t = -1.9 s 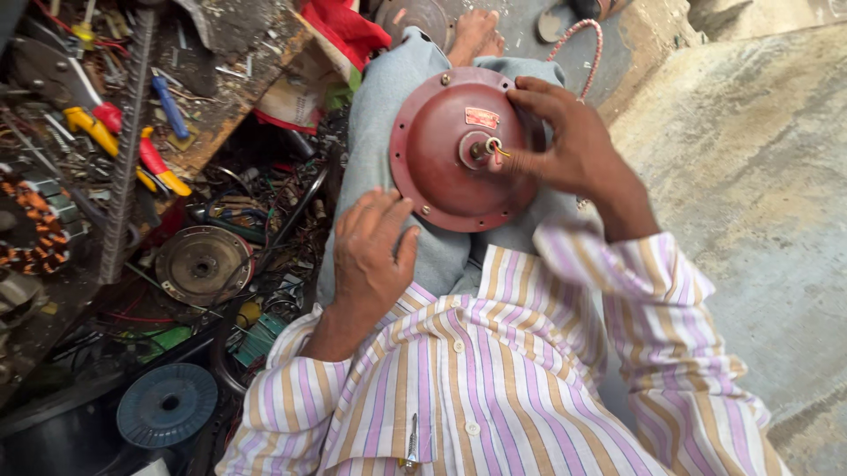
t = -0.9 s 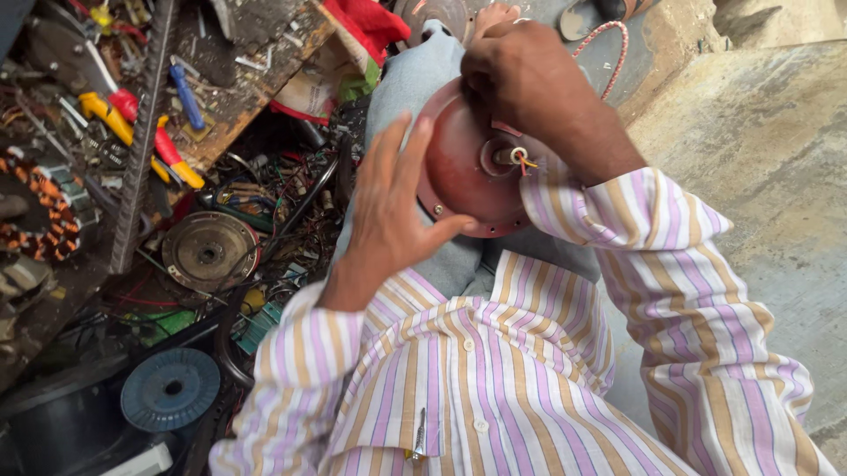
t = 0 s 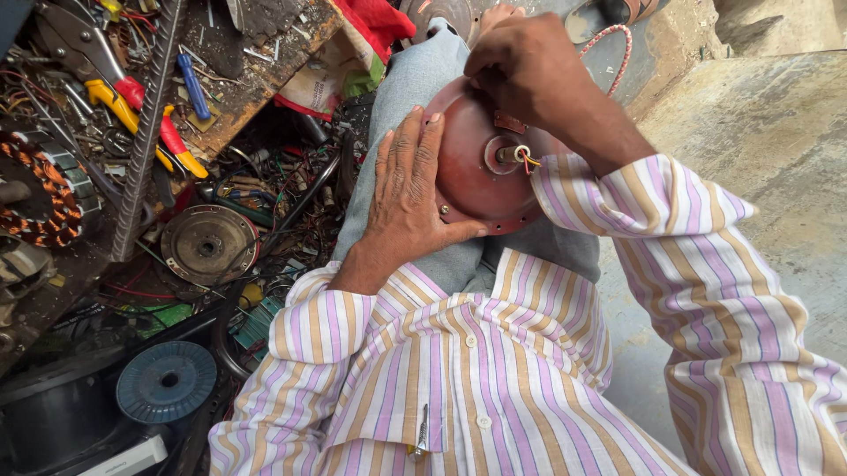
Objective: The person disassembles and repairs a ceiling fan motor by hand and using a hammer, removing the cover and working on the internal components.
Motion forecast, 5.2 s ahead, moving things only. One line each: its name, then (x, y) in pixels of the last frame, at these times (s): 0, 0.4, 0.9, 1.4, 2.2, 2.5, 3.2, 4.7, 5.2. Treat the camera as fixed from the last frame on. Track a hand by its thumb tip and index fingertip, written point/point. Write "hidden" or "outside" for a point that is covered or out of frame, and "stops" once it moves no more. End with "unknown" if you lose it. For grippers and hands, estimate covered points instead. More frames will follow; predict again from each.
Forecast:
left hand: (487, 235)/(431, 118) (486, 236)/(433, 119) (454, 210)/(445, 196) (454, 208)/(445, 198) (478, 166)/(427, 70) (476, 167)/(421, 71) (477, 171)/(425, 76) (473, 168)/(421, 84) (469, 167)/(417, 83)
right hand: (477, 80)/(478, 78) (478, 80)/(475, 78) (474, 75)/(472, 72) (473, 76)/(474, 73) (476, 95)/(475, 82) (476, 89)/(475, 84) (465, 85)/(487, 55) (469, 91)/(475, 89) (457, 95)/(483, 87)

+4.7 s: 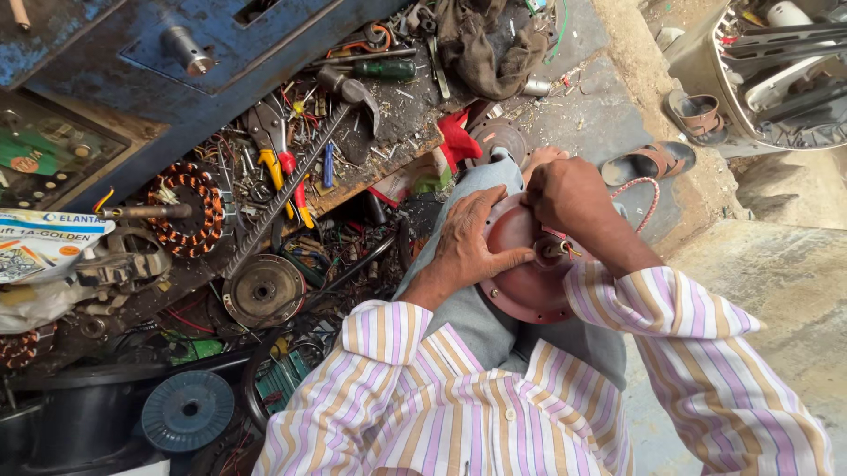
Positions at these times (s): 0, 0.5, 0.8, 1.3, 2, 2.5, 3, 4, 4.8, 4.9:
maroon ceiling fan motor: (540, 258) (533, 259) (532, 260) (531, 260) (531, 261) (520, 268) (513, 266) (517, 268) (512, 276) (512, 275)
left hand: (530, 260)/(500, 189) (526, 259)/(497, 187) (524, 262)/(495, 189) (524, 262)/(494, 188) (519, 262)/(491, 192) (516, 259)/(497, 189) (516, 261)/(492, 189) (515, 262)/(493, 191) (516, 273)/(495, 200) (515, 273)/(493, 200)
right hand: (532, 200)/(536, 200) (522, 201)/(544, 199) (529, 204)/(537, 201) (519, 202)/(537, 198) (516, 204)/(532, 200) (526, 211)/(530, 198) (508, 197)/(522, 199) (523, 211)/(520, 206) (519, 220)/(516, 212) (519, 217)/(517, 212)

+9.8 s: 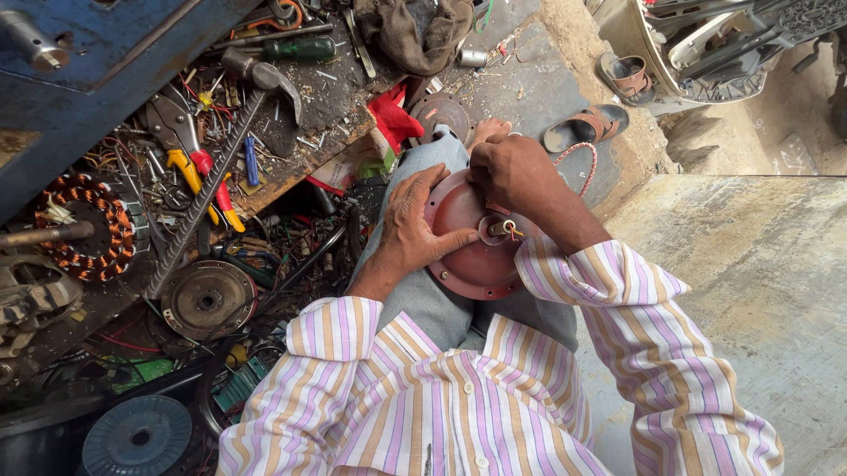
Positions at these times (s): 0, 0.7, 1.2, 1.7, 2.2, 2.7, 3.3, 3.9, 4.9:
left hand: (473, 239)/(438, 167) (474, 240)/(438, 168) (473, 240)/(439, 170) (480, 238)/(447, 167) (481, 237)/(448, 167) (481, 235)/(448, 166) (483, 240)/(451, 168) (457, 278)/(455, 268) (450, 280)/(445, 273)
right hand: (472, 178)/(482, 171) (464, 172)/(485, 151) (464, 176)/(476, 167) (549, 262)/(554, 246) (551, 259)/(555, 251) (556, 251)/(556, 241) (549, 258)/(552, 247) (549, 255)/(551, 244) (537, 257)/(540, 247)

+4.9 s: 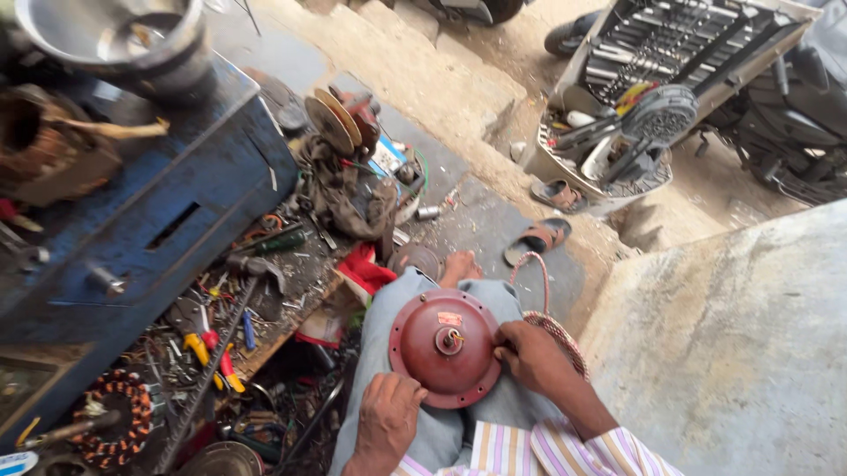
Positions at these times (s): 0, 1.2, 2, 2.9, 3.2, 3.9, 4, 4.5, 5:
maroon ceiling fan motor: (446, 349) (442, 355) (448, 360) (452, 359) (450, 346) (453, 364) (453, 365) (455, 350) (454, 336)
left hand: (422, 392)/(416, 387) (468, 373)/(452, 288) (472, 361)/(448, 299) (475, 360)/(454, 301) (470, 347)/(447, 291) (477, 365)/(456, 305) (478, 366)/(455, 306) (479, 351)/(453, 291) (477, 345)/(455, 286)
right hand: (497, 352)/(498, 342) (490, 361)/(491, 350) (502, 366)/(497, 360) (502, 361)/(502, 358) (499, 348)/(503, 348) (503, 362)/(511, 360) (505, 365)/(507, 344) (512, 365)/(515, 363) (509, 344)/(509, 337)

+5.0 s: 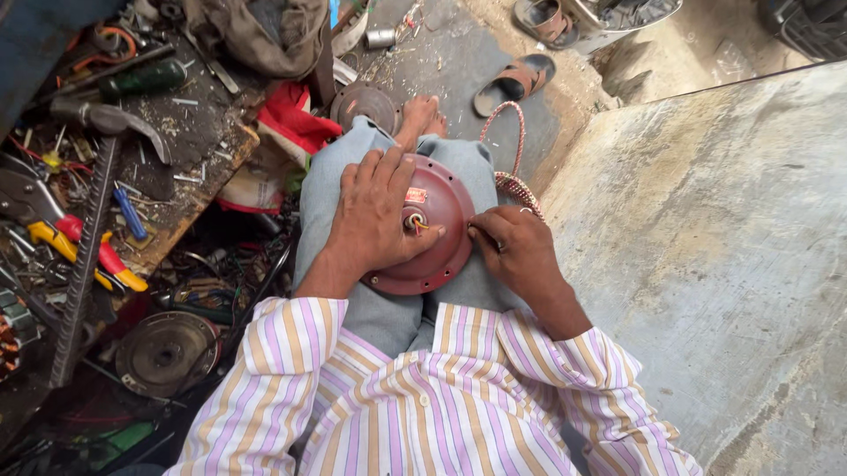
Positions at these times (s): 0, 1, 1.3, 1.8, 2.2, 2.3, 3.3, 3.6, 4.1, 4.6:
maroon ceiling fan motor: (408, 223) (406, 220) (405, 222) (406, 222) (406, 222) (408, 222) (397, 243) stops
left hand: (435, 235)/(410, 161) (438, 233)/(410, 158) (435, 234)/(409, 165) (437, 233)/(408, 158) (439, 232)/(409, 159) (435, 234)/(408, 170) (423, 246)/(399, 177) stops
right hand: (473, 233)/(473, 225) (470, 233)/(469, 215) (475, 231)/(469, 220) (473, 231)/(472, 221) (472, 232)/(470, 224) (473, 231)/(474, 225) (456, 244)/(462, 243) (458, 247)/(460, 241) (454, 244)/(459, 230) (459, 245)/(457, 231)

